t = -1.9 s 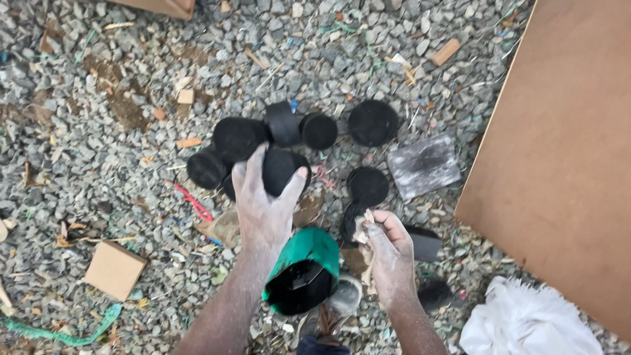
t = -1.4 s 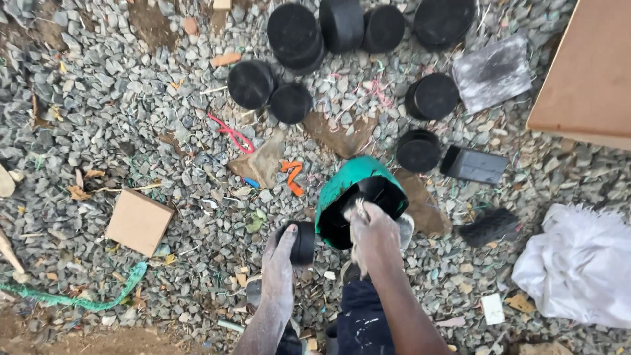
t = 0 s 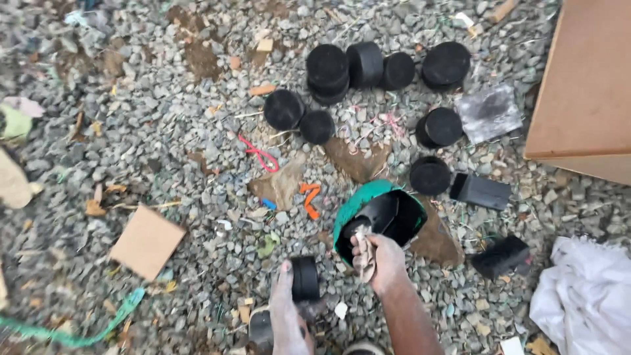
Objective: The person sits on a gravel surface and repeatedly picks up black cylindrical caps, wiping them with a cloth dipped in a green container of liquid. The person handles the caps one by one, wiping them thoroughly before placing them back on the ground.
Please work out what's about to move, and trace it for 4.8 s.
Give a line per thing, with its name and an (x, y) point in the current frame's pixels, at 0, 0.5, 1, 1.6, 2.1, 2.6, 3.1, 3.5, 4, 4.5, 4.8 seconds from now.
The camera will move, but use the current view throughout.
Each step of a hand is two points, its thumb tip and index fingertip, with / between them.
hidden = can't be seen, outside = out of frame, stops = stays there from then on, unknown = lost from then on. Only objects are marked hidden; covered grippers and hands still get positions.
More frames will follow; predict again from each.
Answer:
black-stained wiping cloth: (363, 248) (373, 250) (385, 222) (403, 179) (411, 189) (446, 169) (380, 191) (416, 189) (421, 197) (423, 184) (409, 185)
small black cylindrical cap: (304, 278) (301, 245) (314, 182) (357, 173) (369, 181) (365, 170) (367, 164) (378, 182) (386, 185) (389, 179) (383, 175)
left hand: (284, 261)/(289, 267) (268, 240)/(299, 232) (296, 169)/(307, 173) (344, 154)/(354, 155) (362, 158)/(367, 164) (351, 150)/(360, 155) (355, 146)/(364, 149) (370, 159)/(374, 167) (378, 161)/(382, 169) (381, 173)/(373, 164) (377, 174)/(379, 169)
right hand: (368, 237)/(355, 237) (376, 239)/(371, 236) (389, 203)/(379, 203) (402, 171)/(392, 165) (415, 182)/(402, 178) (447, 175)/(461, 154) (377, 202)/(389, 187) (421, 180)/(413, 191) (426, 179)/(415, 183) (429, 177)/(420, 179) (414, 180)/(406, 182)

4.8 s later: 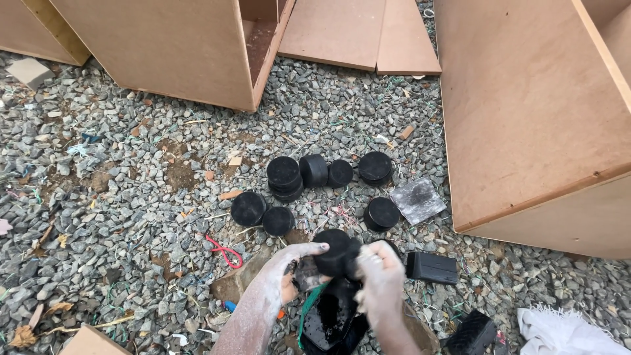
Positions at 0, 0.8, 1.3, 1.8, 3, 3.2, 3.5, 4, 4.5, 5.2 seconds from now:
black-stained wiping cloth: (359, 260) (359, 263) (353, 258) (328, 266) (324, 254) (354, 247) (362, 240) (352, 252) (331, 261) (330, 260)
small black cylindrical cap: (332, 251) (329, 274) (319, 260) (310, 249) (308, 238) (325, 258) (331, 260) (323, 260) (309, 242) (313, 238)
left hand: (326, 249)/(330, 248) (334, 272)/(341, 267) (325, 255)/(334, 253) (316, 241)/(318, 239) (301, 220)/(310, 225) (325, 238)/(325, 245) (328, 239)/(335, 245) (326, 238)/(327, 253) (309, 227)/(315, 230) (313, 230)/(323, 235)
right hand: (362, 256)/(355, 258) (358, 247)/(356, 258) (359, 248)/(349, 256) (329, 265)/(332, 271) (328, 258)/(329, 249) (354, 242)/(348, 240) (360, 235)/(358, 240) (355, 249)/(347, 244) (330, 260)/(333, 263) (330, 256)/(332, 261)

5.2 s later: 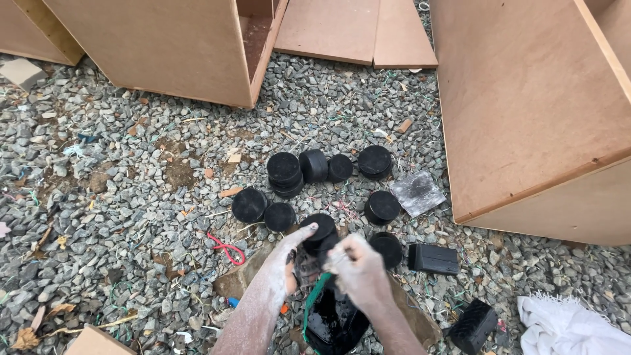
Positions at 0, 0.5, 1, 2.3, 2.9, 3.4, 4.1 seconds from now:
black-stained wiping cloth: (333, 255) (368, 241) (318, 261) (388, 230) (355, 211) (373, 215) (333, 301)
small black cylindrical cap: (317, 234) (335, 248) (303, 234) (349, 207) (343, 213) stops
small black cylindrical cap: (340, 168) (340, 168) (340, 168) (340, 168) (340, 168) (347, 165) (290, 259)
left hand: (315, 227)/(325, 231) (335, 250)/(337, 255) (300, 224)/(307, 230) (342, 207)/(323, 214) (337, 169)/(345, 156) (343, 177)/(342, 150) (276, 240)/(281, 249)
right hand: (334, 252)/(335, 257) (364, 230)/(361, 241) (321, 263)/(324, 264) (390, 225)/(386, 226) (354, 204)/(351, 197) (376, 212)/(373, 201) (340, 299)/(336, 303)

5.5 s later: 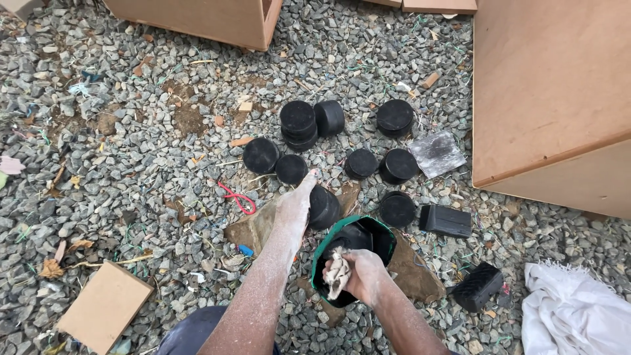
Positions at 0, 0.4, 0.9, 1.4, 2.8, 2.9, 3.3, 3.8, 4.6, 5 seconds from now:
black-stained wiping cloth: (337, 269) (353, 262) (353, 256) (368, 209) (388, 210) (397, 211) (369, 226) (401, 204) (371, 221) (382, 214)
small black cylindrical cap: (322, 207) (318, 201) (315, 196) (338, 194) (354, 205) (363, 217) (359, 200) (361, 207) (350, 201) (345, 212)
left hand: (315, 172)/(320, 195) (299, 166)/(309, 188) (292, 167)/(304, 173) (327, 183)/(340, 183) (349, 191)/(352, 197) (358, 211)/(366, 216) (339, 200)/(349, 189) (355, 202)/(362, 203) (343, 194)/(348, 200) (351, 208)/(348, 207)
right hand: (345, 258)/(337, 254) (349, 253)/(346, 257) (353, 244)/(341, 236) (368, 215)/(373, 199) (389, 212)/(384, 206) (398, 206)/(391, 204) (367, 219)/(371, 217) (399, 207)/(403, 198) (365, 219)/(367, 217) (383, 213)/(375, 217)

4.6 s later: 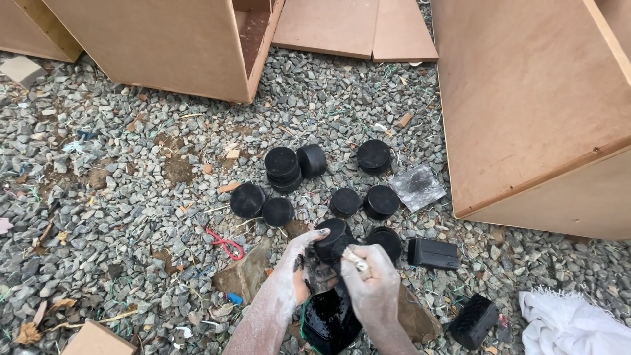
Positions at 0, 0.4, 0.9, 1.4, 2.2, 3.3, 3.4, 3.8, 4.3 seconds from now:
black-stained wiping cloth: (354, 259) (365, 251) (359, 251) (324, 262) (350, 257) (350, 249) (332, 259) (364, 242) (345, 251)
small black cylindrical cap: (332, 241) (328, 252) (328, 250) (326, 240) (323, 247) (320, 253) (314, 245) (334, 253) (323, 241)
left hand: (325, 234)/(330, 240) (333, 248)/(331, 247) (329, 239)/(329, 249) (323, 226)/(328, 231) (322, 237)/(329, 231) (319, 235)/(325, 239) (310, 227)/(318, 240) (329, 245)/(331, 248) (316, 228)/(325, 239)
right hand: (348, 258)/(349, 256) (365, 251)/(358, 255) (364, 249)/(355, 247) (322, 264)/(323, 257) (349, 257)/(345, 250) (352, 252)/(348, 255) (329, 266)/(328, 261) (364, 239)/(356, 239) (344, 252)/(341, 257)

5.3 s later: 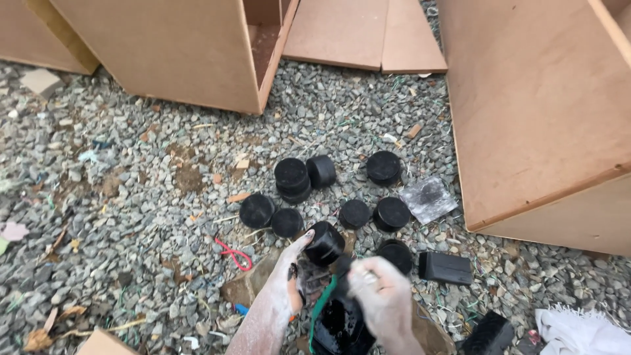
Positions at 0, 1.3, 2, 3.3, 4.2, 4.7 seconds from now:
black-stained wiping cloth: (350, 270) (410, 238) (397, 178) (388, 300) (329, 327) outside
small black cylindrical cap: (323, 244) (345, 226) (361, 188) stops
wide black cylindrical cap: (321, 172) (321, 172) (321, 172) (313, 313) outside outside
left hand: (312, 235)/(325, 235) (351, 219)/(315, 246) (366, 194)/(347, 203) (288, 291)/(294, 307) outside outside
right hand: (354, 276)/(350, 276) (412, 232)/(408, 233) (395, 176)/(393, 177) (387, 291)/(382, 298) (326, 342)/(331, 341) (351, 352)/(342, 350)

